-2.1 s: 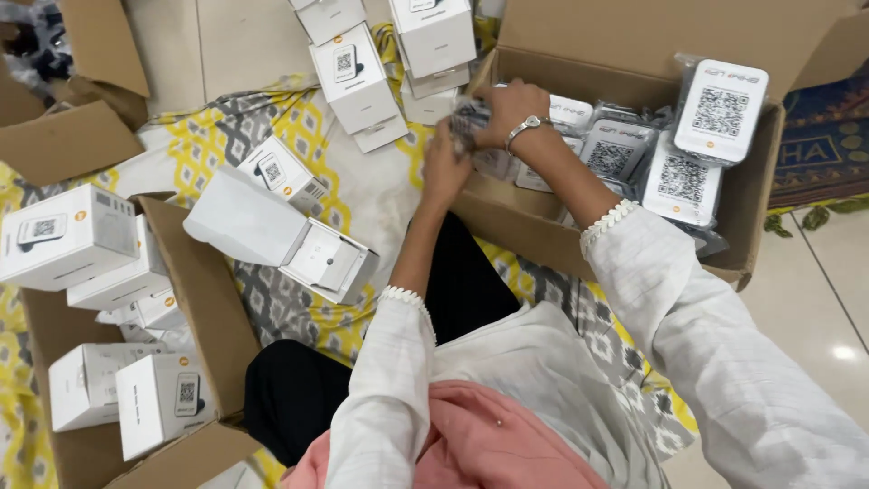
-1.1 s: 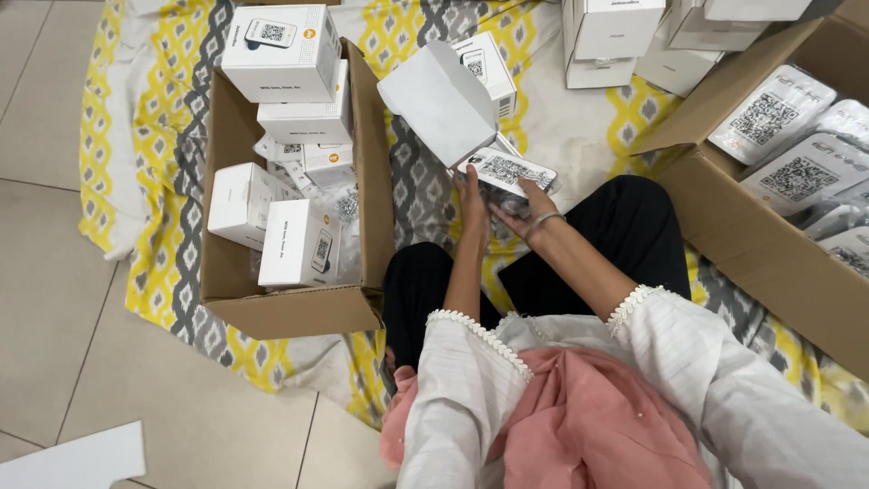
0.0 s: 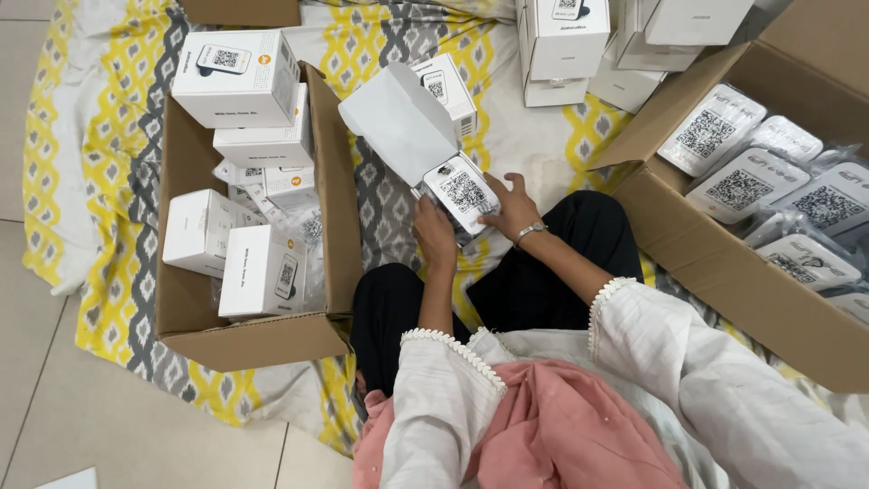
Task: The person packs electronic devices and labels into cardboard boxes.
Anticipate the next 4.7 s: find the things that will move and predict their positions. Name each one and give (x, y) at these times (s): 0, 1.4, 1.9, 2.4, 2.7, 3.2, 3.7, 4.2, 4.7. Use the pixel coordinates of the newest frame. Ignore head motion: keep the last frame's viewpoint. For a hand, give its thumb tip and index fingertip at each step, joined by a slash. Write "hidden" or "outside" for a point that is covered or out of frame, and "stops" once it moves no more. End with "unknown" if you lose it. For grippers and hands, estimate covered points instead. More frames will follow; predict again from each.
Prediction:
QR code label in plastic sleeve: hidden hidden hidden hidden (208, 171) (398, 155) (470, 198) (452, 194) (454, 190)
left hand: (435, 209)/(428, 197) (368, 219)/(373, 201) (254, 201)/(249, 201) (258, 196)/(261, 190) (224, 190)/(227, 187) (371, 193)/(358, 187) (422, 205)/(421, 208) (396, 185)/(394, 186) (398, 167)/(413, 153)
right hand: (481, 224)/(489, 175) (456, 231)/(453, 191) (304, 248)/(308, 242) (310, 252)/(305, 240) (310, 249)/(306, 239) (427, 196)/(420, 181) (493, 196)/(491, 165) (450, 211)/(428, 186) (443, 207)/(439, 182)

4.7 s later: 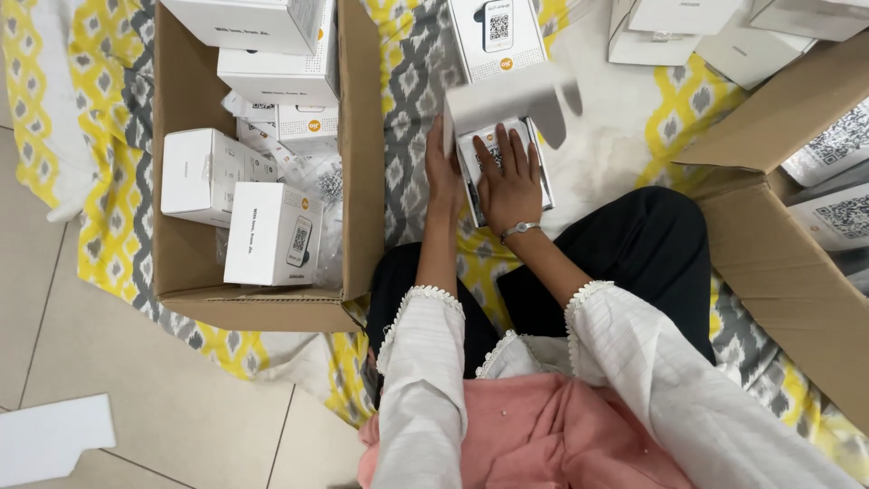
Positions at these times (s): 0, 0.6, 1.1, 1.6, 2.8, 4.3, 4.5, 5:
white product box with hinged lid: (502, 163) (498, 156) (498, 156) (504, 156) (505, 165) (499, 182) stops
QR code label in plastic sleeve: (500, 160) hidden hidden (501, 190) (501, 190) hidden hidden hidden
left hand: (436, 122)/(456, 107) (430, 120)/(460, 96) (428, 120)/(457, 96) (430, 115)/(458, 92) (451, 117)/(474, 112) (484, 177)/(449, 146) (478, 182)/(466, 174) (468, 159)/(479, 165)
right hand: (483, 177)/(482, 147) (473, 169)/(489, 150) (481, 169)/(495, 146) (581, 150)/(568, 143) (573, 144)/(544, 157) (511, 199)/(550, 165) (513, 193)/(534, 171) (524, 153)/(513, 164)

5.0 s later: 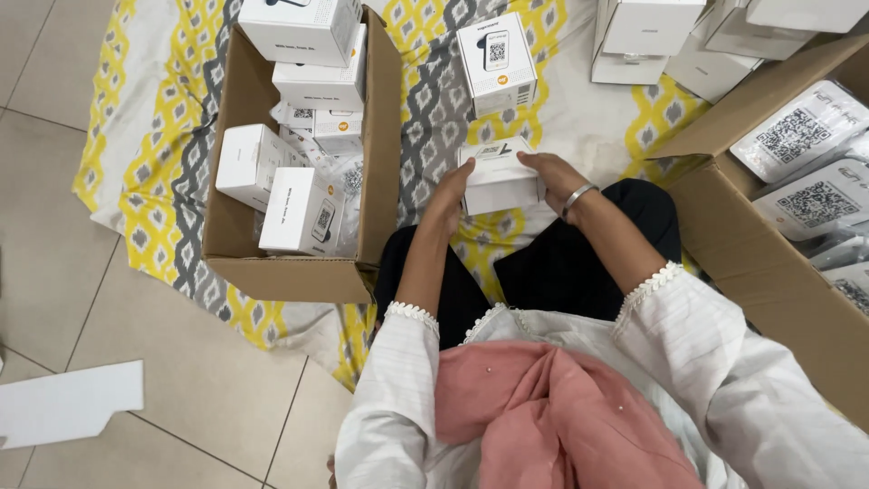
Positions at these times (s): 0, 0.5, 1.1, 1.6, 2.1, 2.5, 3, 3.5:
white product box with hinged lid: (500, 177) (495, 156) (494, 142) (491, 170) outside outside outside outside
left hand: (471, 160)/(482, 169) (456, 120)/(466, 129) (471, 142)/(455, 115) (484, 209)/(449, 151) (607, 88)/outside outside outside (477, 107)/(458, 104)
right hand: (520, 153)/(511, 166) (515, 114)/(508, 133) (508, 139)/(528, 105) (503, 194)/(511, 139) (624, 74)/outside outside outside (523, 113)/(529, 112)

